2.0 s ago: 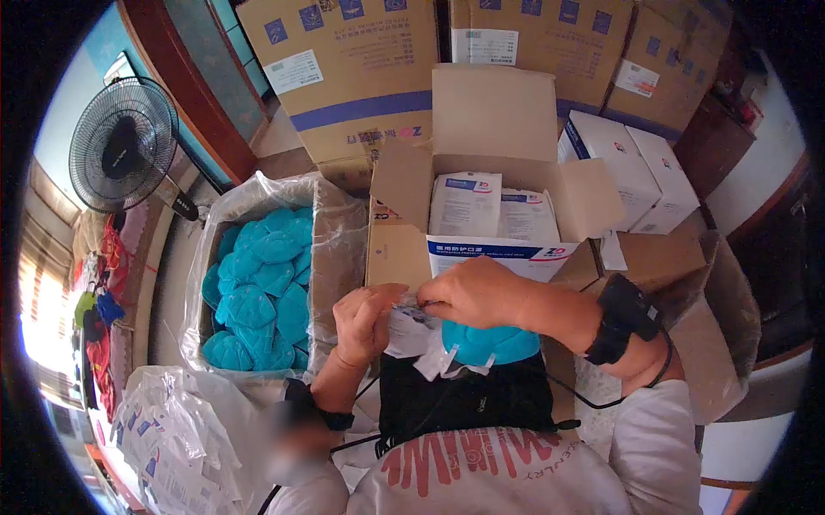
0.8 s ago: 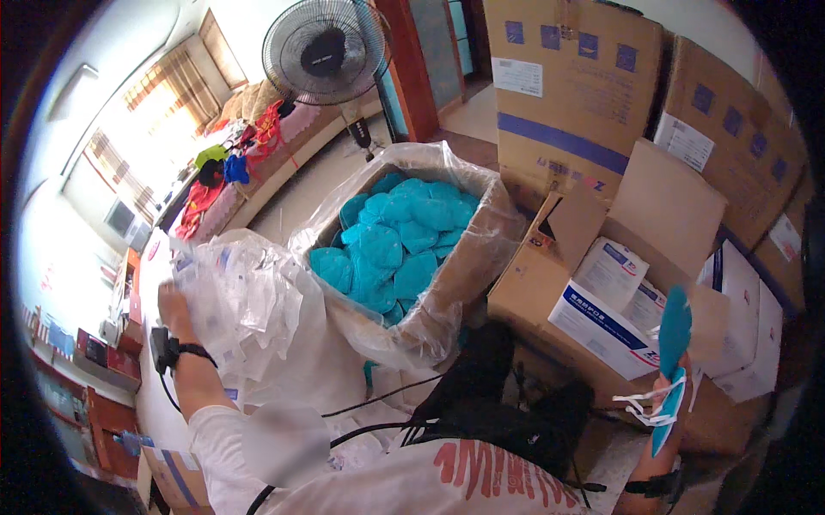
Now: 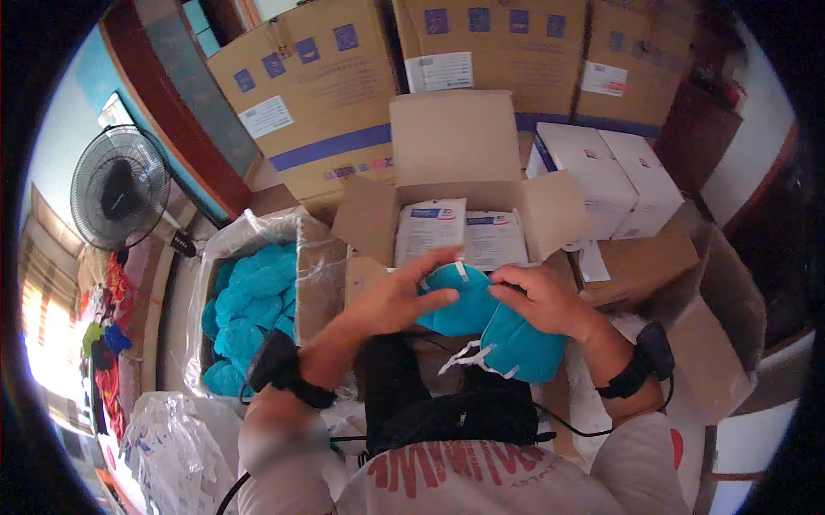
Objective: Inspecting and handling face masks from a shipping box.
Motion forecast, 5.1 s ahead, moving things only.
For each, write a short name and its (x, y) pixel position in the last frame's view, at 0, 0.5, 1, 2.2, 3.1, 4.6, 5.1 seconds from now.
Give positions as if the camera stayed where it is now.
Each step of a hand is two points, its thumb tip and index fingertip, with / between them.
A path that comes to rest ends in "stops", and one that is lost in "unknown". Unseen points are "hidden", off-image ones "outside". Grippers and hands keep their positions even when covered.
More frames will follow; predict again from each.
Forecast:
teal folded face masks: (490, 319) (458, 321) (446, 305) (450, 352) (422, 353) (398, 397) (397, 387)
white elastic mask straps: (464, 360) (441, 341) (419, 322) hidden (440, 375) (418, 382) (405, 362)
left hand: (443, 291)/(445, 254) (419, 282)/(423, 273) (406, 290)/(418, 275) (447, 329)/(441, 295) (426, 313)/(421, 308) (430, 371)/(441, 350) (396, 329)/(415, 339)
right hand: (497, 291)/(493, 282) (424, 281)/(419, 273) (420, 251)/(420, 234) (455, 327)/(452, 306) (435, 334)/(434, 332) (428, 341)/(424, 336) (420, 339)/(421, 346)

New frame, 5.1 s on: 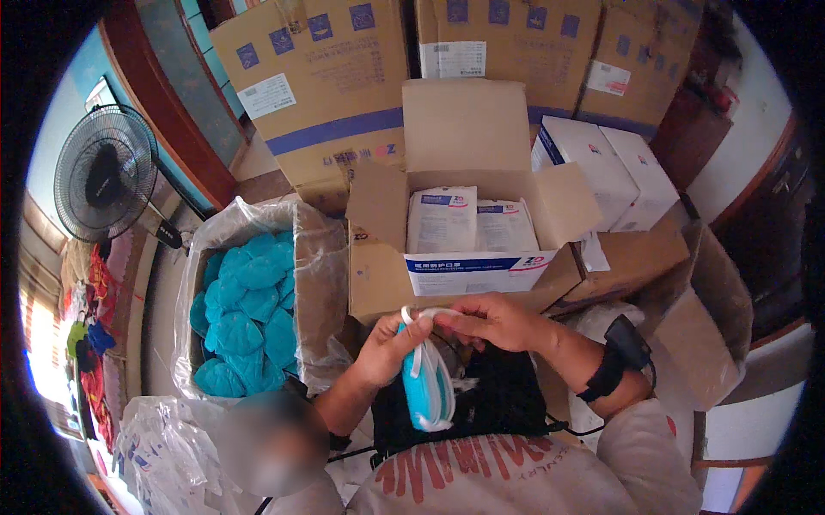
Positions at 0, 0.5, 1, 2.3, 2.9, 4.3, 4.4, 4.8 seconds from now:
teal folded face masks: (424, 381) (368, 359) (379, 308) (421, 404) (424, 398) (419, 459) (419, 460) (435, 464)
white elastic mask straps: (432, 354) (456, 382) (377, 255) (442, 366) (438, 352) (483, 415) (490, 416) (509, 411)
left hand: (424, 319)/(442, 329) (450, 395)/(441, 384) (361, 230)/(372, 240) (458, 350)/(471, 355) (447, 336)/(463, 349) (461, 444)/(455, 440) (460, 448)/(450, 441) (466, 457)/(471, 441)
right hand: (448, 329)/(444, 336) (481, 398)/(481, 394) (520, 264)/(511, 276) (469, 343)/(476, 355) (461, 321)/(440, 308) (506, 423)/(501, 419) (520, 428)/(516, 426) (552, 421)/(550, 427)

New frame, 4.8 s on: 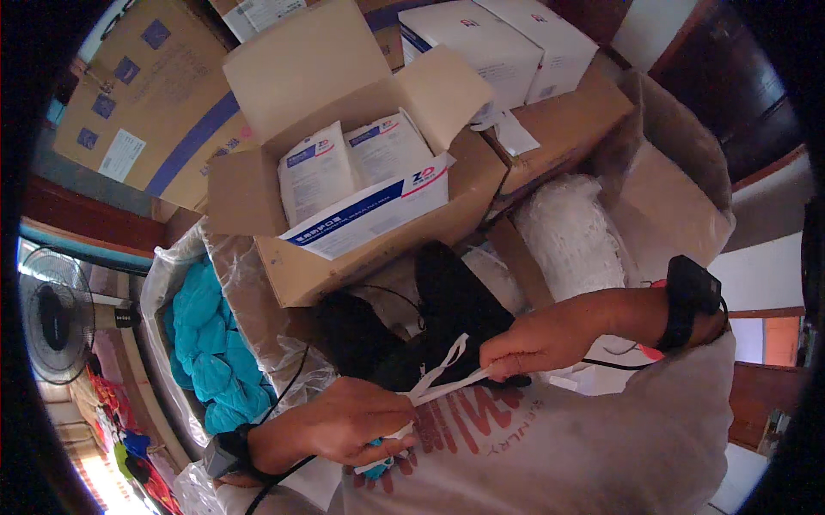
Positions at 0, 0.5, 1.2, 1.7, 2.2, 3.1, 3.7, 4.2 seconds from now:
teal folded face masks: (376, 461) (377, 460) (352, 411) (355, 367) (348, 364) (281, 350) (316, 350) (302, 348)
white elastic mask straps: (441, 377) (450, 378) (417, 372) (406, 342) (375, 335) (302, 338) (356, 342) (331, 347)
left hand: (409, 443)/(408, 425) (413, 438)/(412, 421) (317, 382)/(338, 379) (356, 326)/(351, 302) (336, 296)/(348, 299) (241, 286)/(258, 275) (293, 283)/(298, 283) (281, 261)/(282, 265)
right hand: (497, 376)/(504, 377) (508, 371)/(515, 377) (531, 307)/(540, 315) (524, 267)/(525, 269) (358, 302)/(340, 286) (395, 282)/(383, 238) (332, 318)/(333, 308) (279, 332)/(288, 321)

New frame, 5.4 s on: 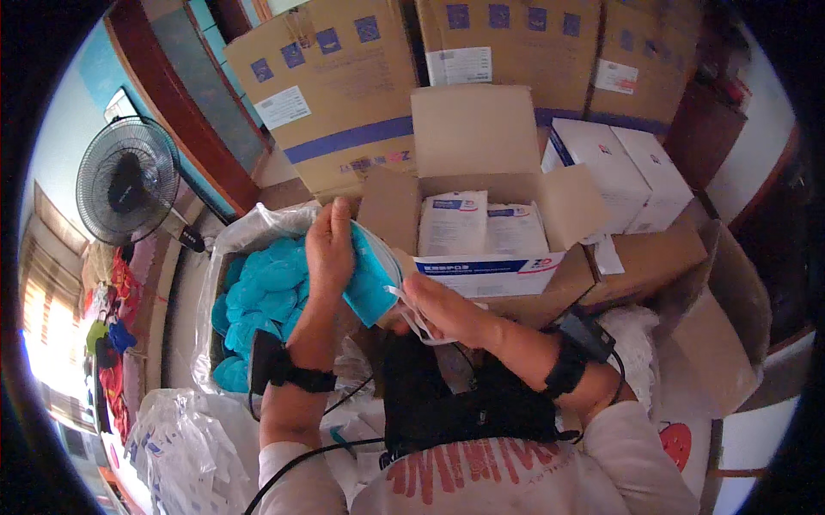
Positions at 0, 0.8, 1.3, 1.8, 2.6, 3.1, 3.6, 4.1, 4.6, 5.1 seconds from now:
teal folded face masks: (369, 274) (350, 250) (227, 296) hidden hidden hidden hidden hidden hidden hidden
white elastic mask straps: (423, 322) (338, 319) (552, 342) (615, 356) hidden hidden hidden hidden hidden hidden
white printed mask packet: (454, 224) (454, 224) (454, 224) (454, 224) (454, 224) (457, 221) (453, 214) (484, 190) (474, 333) (458, 371)
left hand: (340, 200)/(350, 215) (317, 202)/(315, 208) (192, 290)/(205, 290) (239, 264)/(238, 257) (412, 219)/(417, 211) (450, 235)/(451, 229) (452, 230)/(451, 222) (424, 209)/(404, 190) (475, 302)/(464, 298) (471, 347)/(468, 343)
right hand: (406, 284)/(396, 310) (355, 344)/(358, 331) (569, 307)/(563, 321) (613, 337)/(607, 340) (639, 327)/(641, 331) (474, 229)/(487, 230) (470, 227)/(477, 213) (512, 199)/(513, 185) (508, 307)/(507, 291) (485, 358)/(493, 353)

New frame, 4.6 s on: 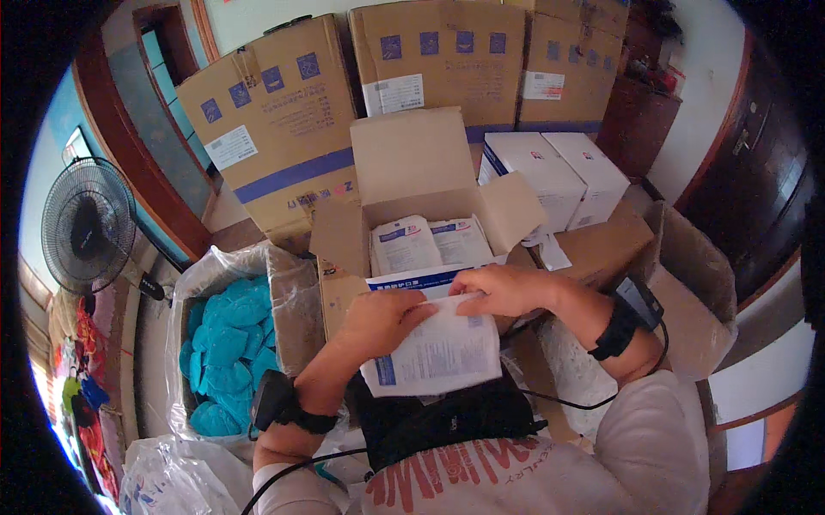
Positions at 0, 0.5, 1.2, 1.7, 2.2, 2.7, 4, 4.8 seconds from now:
white printed mask packet: (432, 341) (424, 381) (399, 352) (377, 327) (348, 328) (357, 332) (217, 375) hidden
teal folded face masks: hidden hidden (392, 332) (400, 322) (443, 195) (442, 342) (468, 229) (457, 287)
left hand: (428, 312)/(417, 310) (432, 356)/(429, 353) (361, 295)/(365, 302) (336, 288)/(342, 287) (298, 307)/(307, 305) (314, 319)/(317, 315) (158, 381)/(151, 368) (71, 405)/(61, 392)
right hand: (459, 311)/(456, 297) (447, 363)/(454, 358) (443, 386)/(451, 367) (417, 328)/(423, 315) (500, 180)/(471, 177) (393, 317)/(394, 311) (485, 207)/(471, 212) (468, 243)/(467, 248)

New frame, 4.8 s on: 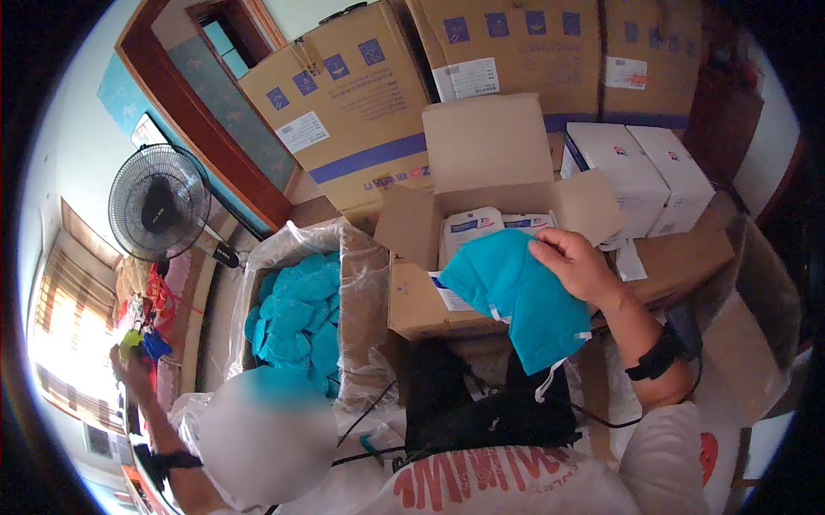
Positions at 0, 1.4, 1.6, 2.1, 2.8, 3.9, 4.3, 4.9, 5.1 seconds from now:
teal folded face masks: (518, 291) (471, 277) (466, 281) (418, 315) (376, 335) (413, 327) (409, 355) (406, 373) (411, 381)
left hand: (132, 354)/(124, 342) (444, 274)/(452, 269) (434, 254)/(425, 237) (439, 248)/(430, 258) (422, 296)/(412, 285) (409, 279)/(407, 282) (423, 298)/(428, 309) (441, 335)/(442, 334) (450, 342)/(451, 349)
right hand: (534, 247)/(535, 251) (506, 260)/(504, 257) (489, 279)/(496, 284) (484, 320)/(489, 322) (512, 287)/(512, 301) (469, 367)/(475, 364) (487, 283)/(481, 255) (448, 340)/(448, 343) (455, 332)/(457, 351)

